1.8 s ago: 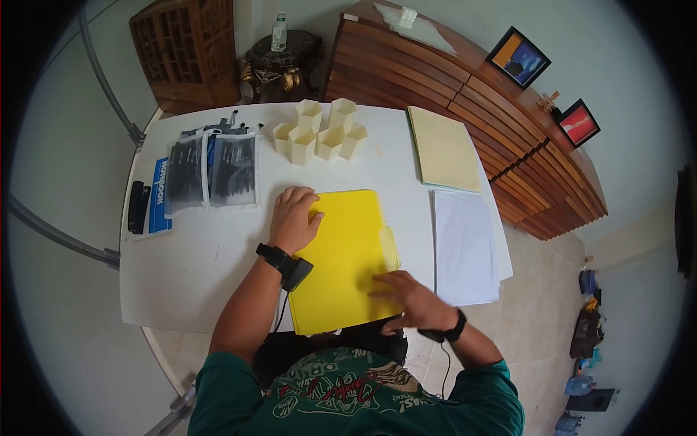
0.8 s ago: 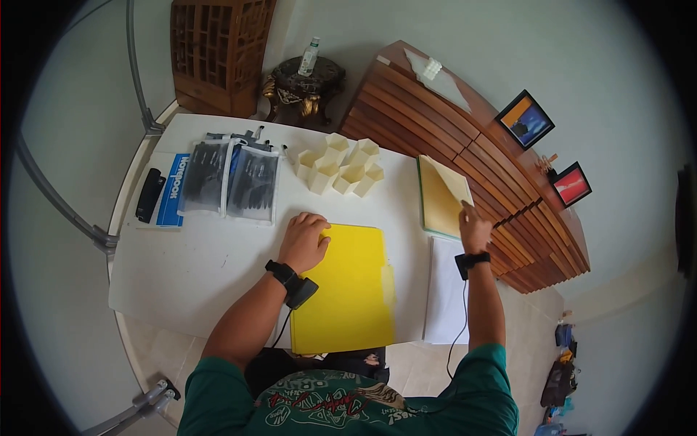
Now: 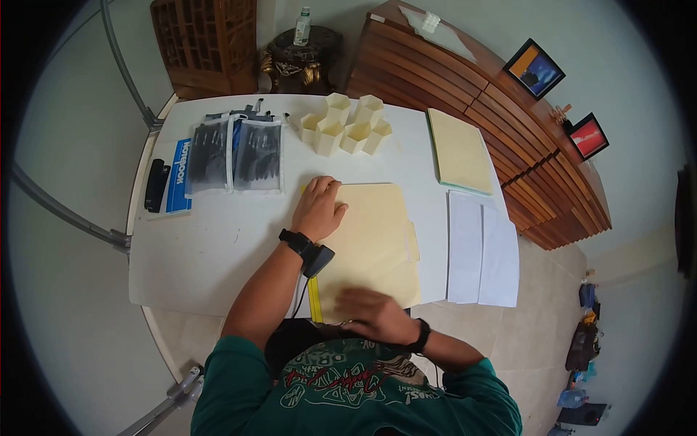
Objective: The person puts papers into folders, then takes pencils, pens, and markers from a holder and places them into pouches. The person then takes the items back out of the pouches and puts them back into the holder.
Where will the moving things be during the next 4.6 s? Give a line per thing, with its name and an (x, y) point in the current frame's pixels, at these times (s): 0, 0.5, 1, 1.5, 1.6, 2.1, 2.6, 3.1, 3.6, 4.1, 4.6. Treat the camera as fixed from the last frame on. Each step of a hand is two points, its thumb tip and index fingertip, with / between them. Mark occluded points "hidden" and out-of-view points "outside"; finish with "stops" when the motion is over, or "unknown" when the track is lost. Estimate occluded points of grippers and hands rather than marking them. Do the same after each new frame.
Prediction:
beige manila folder: (365, 249) (370, 249) (367, 251) (334, 248) (333, 248) (346, 247) (366, 256) (359, 254) stops
beige manila folder: (461, 150) (461, 150) (461, 150) (461, 150) (461, 150) (461, 150) (461, 150) (461, 150) (461, 150) (459, 149) (408, 215)
white paper sheet: (499, 256) (508, 250) (491, 243) (475, 246) (475, 246) (475, 246) hidden hidden hidden hidden hidden
white paper sheet: hidden hidden hidden (376, 244) (376, 245) (392, 242) (473, 247) stops
left hand: (343, 206)/(338, 184) (342, 204)/(340, 182) (328, 193)/(327, 184) (304, 173)/(312, 179) (303, 174)/(311, 179) (307, 175)/(315, 183) (335, 199)/(341, 189) (338, 202)/(342, 186) (338, 204)/(341, 188) (338, 203)/(340, 188) (327, 186)/(327, 173)
right hand: (353, 318)/(346, 303) (490, 256)/(497, 250) (465, 243)/(464, 238) (398, 247)/(403, 226) (396, 242)/(404, 223) (393, 254)/(394, 225) (494, 246)/(500, 228) (396, 316)/(387, 270) (439, 182)/(452, 164) (450, 171)/(451, 173) (427, 277)/(414, 263)

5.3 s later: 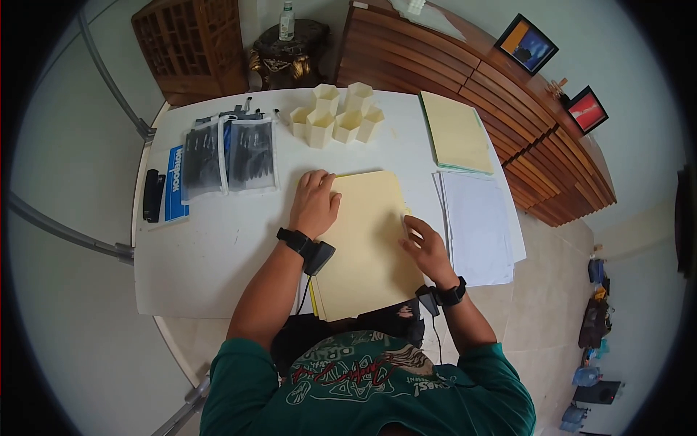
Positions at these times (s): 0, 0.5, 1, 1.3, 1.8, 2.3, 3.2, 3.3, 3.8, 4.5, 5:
beige manila folder: (365, 242) (367, 243) (320, 255) (355, 243) (365, 243) (362, 246) (362, 246) (362, 246) (362, 246) hidden hidden
beige manila folder: (456, 132) (456, 132) (456, 132) (456, 132) (456, 132) (456, 132) (457, 130) (456, 130) (401, 197) (367, 243) (364, 247)
white paper sheet: hidden (397, 195) (388, 239) (463, 224) (483, 228) stops
left hand: (337, 195)/(333, 176) (309, 178)/(313, 179) (295, 176)/(294, 181) (310, 178)/(310, 175) (325, 187)/(326, 179) (327, 185)/(326, 183) (326, 186)/(325, 184) (326, 186)/(326, 183) (324, 179)/(322, 172) (318, 179)/(318, 165) (335, 192)/(333, 178)
right hand: (401, 241)/(406, 217) (406, 223)/(392, 221) (420, 248)/(408, 233) (484, 240)/(479, 218) (506, 223)/(504, 206) (446, 170)/(446, 147) (441, 162)/(444, 155) (443, 160)/(444, 156) (432, 254)/(418, 234) (348, 312)/(339, 296) (403, 232)/(405, 210)

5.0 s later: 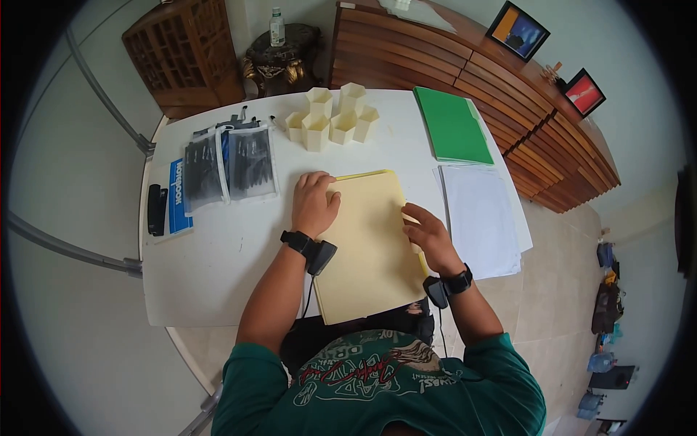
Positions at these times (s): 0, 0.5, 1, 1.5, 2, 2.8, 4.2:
green folder: (453, 125) (453, 125) (453, 125) (453, 125) (456, 124) (459, 125) (373, 243)
white paper sheet: hidden (394, 192) (434, 226) (483, 224) stops
left hand: (335, 194)/(332, 180) (313, 181)/(311, 183) (302, 187)/(305, 187) (307, 185)/(310, 176) (333, 196)/(337, 180) (330, 189)/(330, 175) (323, 185)/(321, 180)
right hand: (405, 229)/(406, 207) (406, 226)/(390, 225) (455, 236)/(441, 218) (504, 218)/(500, 208) (445, 162)/(446, 141) (477, 150)/(469, 139) (417, 182)/(396, 192)

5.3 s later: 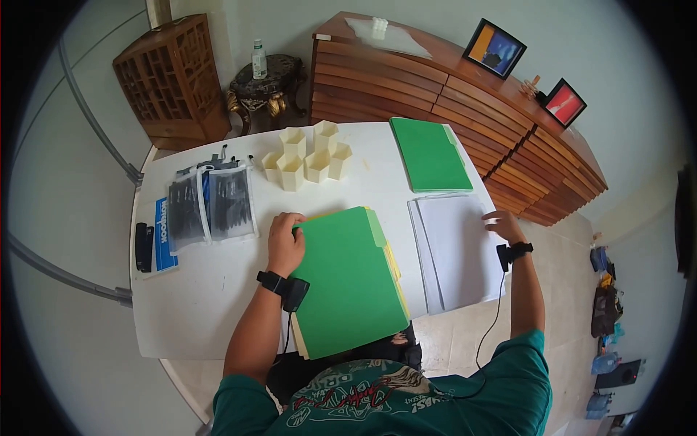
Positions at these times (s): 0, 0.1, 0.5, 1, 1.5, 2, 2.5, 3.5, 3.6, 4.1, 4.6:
green folder: (430, 155) (430, 155) (430, 155) (429, 152) (374, 256) (347, 282) (341, 280) (346, 282) stops
white paper sheet: hidden hidden hidden hidden hidden hidden (364, 230) (457, 252) stops
left hand: (298, 231)/(302, 222) (299, 231)/(303, 222) (300, 232)/(304, 224) (299, 232)/(304, 224) (295, 220)/(294, 210) (312, 236)/(310, 218) (285, 218)/(290, 219) (300, 227)/(299, 220) stops
right hand: (487, 228)/(483, 218) (479, 216)/(479, 203) (415, 190)/(419, 170) (425, 181)/(422, 175) (391, 316)/(376, 302) (347, 344)/(335, 323) (387, 223)/(374, 228) (483, 232)/(479, 218) (484, 233)/(482, 220) (421, 192)/(419, 169) (426, 184)/(419, 179)

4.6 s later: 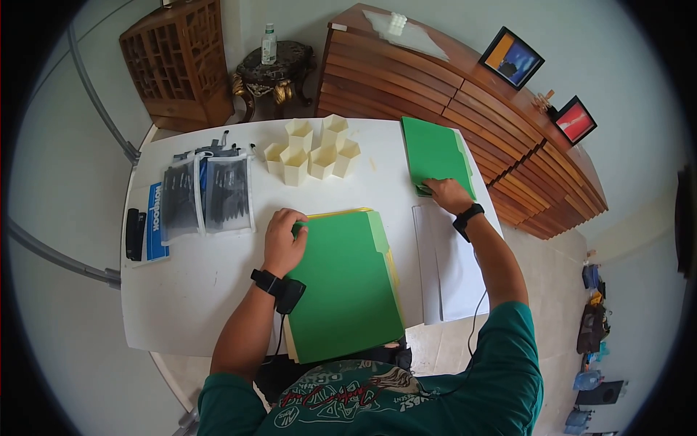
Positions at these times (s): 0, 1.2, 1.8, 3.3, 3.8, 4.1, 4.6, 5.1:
green folder: (438, 157) (348, 289) (350, 290) (345, 286) stops
green folder: hidden (439, 162) (439, 162) (439, 162) (439, 162) (441, 161) (440, 160) (422, 222)
left hand: (302, 229)/(302, 222) (315, 237)/(312, 219) (313, 236)/(313, 221) (295, 220)/(296, 218) (299, 224)/(301, 220) stops
right hand: (432, 190)/(426, 184) (336, 365)/(332, 358) outside (487, 231)/(485, 227) (447, 201)/(449, 182) (437, 204)/(437, 196) (431, 194)/(430, 189) (415, 275)/(407, 269)

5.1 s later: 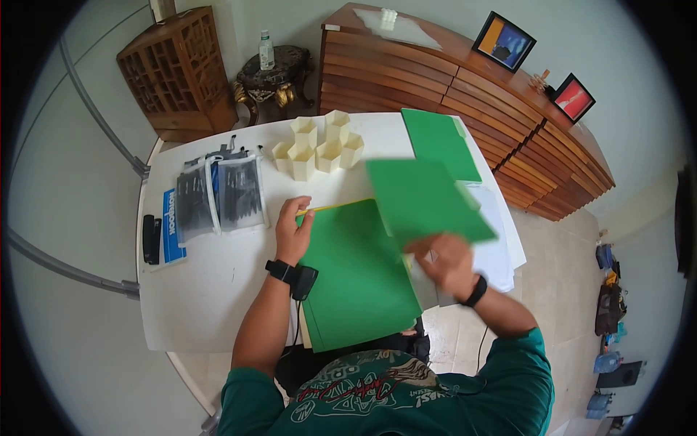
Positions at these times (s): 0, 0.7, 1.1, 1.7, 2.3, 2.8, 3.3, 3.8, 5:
green folder: (427, 203) (359, 276) (329, 275) (343, 268) (355, 275) (355, 275) (355, 275) (355, 275) hidden
green folder: (440, 142) (440, 142) (440, 142) (440, 142) (440, 142) (436, 141) (437, 138) (368, 273) (329, 277)
white paper sheet: hidden hidden (378, 266) (470, 245) stops
white paper sheet: hidden hidden hidden hidden hidden hidden hidden (360, 206) (372, 264)
left hand: (311, 215)/(309, 202) (321, 222)/(320, 211) (291, 205)/(294, 209) (296, 208)/(299, 207) (317, 224)/(317, 213) (317, 223)/(316, 213) (316, 223)/(315, 214) (325, 228)/(321, 205) (290, 209)/(295, 211)
right hand: (424, 253)/(415, 248) (401, 248)/(397, 232) (396, 243)/(382, 237) (493, 241)/(486, 231) (436, 182)/(434, 160) (439, 178)/(432, 168) (455, 166)/(445, 160) (367, 340)/(354, 323) (382, 250)/(381, 220)

